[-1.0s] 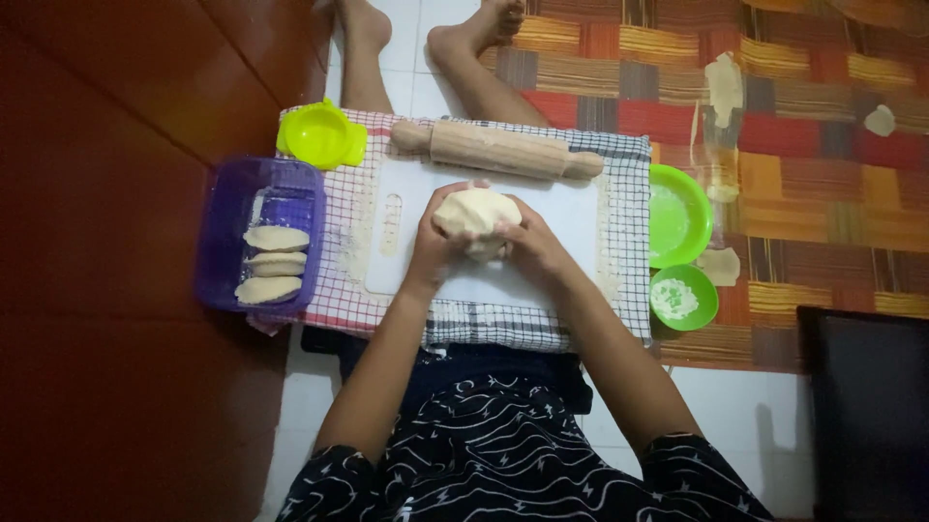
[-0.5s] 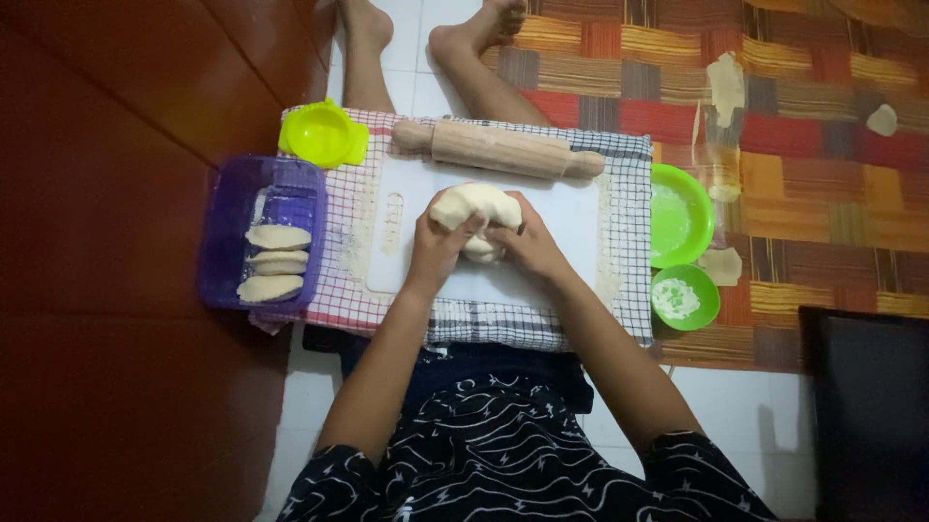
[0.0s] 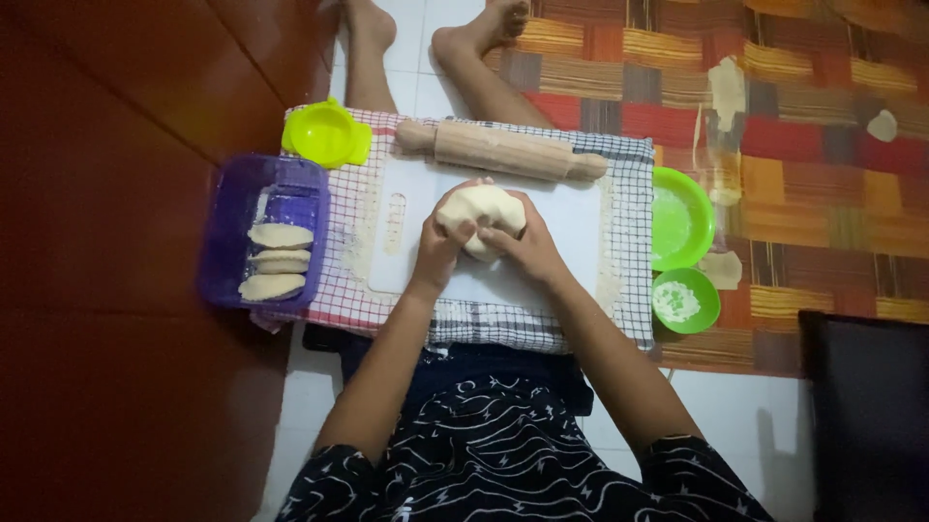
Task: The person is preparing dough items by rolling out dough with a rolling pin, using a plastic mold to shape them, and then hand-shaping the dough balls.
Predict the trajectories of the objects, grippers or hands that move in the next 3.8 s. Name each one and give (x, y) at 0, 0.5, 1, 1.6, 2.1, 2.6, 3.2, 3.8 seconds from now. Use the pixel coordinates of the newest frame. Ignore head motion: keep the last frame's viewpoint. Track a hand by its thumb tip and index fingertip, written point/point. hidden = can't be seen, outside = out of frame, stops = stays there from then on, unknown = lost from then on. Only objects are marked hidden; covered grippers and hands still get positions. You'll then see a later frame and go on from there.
left hand: (482, 218)/(473, 177) (464, 210)/(485, 185) (464, 215)/(482, 185) (437, 216)/(466, 189) (440, 210)/(477, 186) (458, 214)/(489, 197) (426, 179)/(470, 168) (455, 205)/(492, 188)
right hand: (476, 234)/(490, 192) (485, 235)/(497, 197) (488, 228)/(494, 192) (491, 234)/(480, 185) (477, 251)/(476, 198) (485, 255)/(486, 193) (483, 280)/(487, 179) (481, 245)/(489, 195)

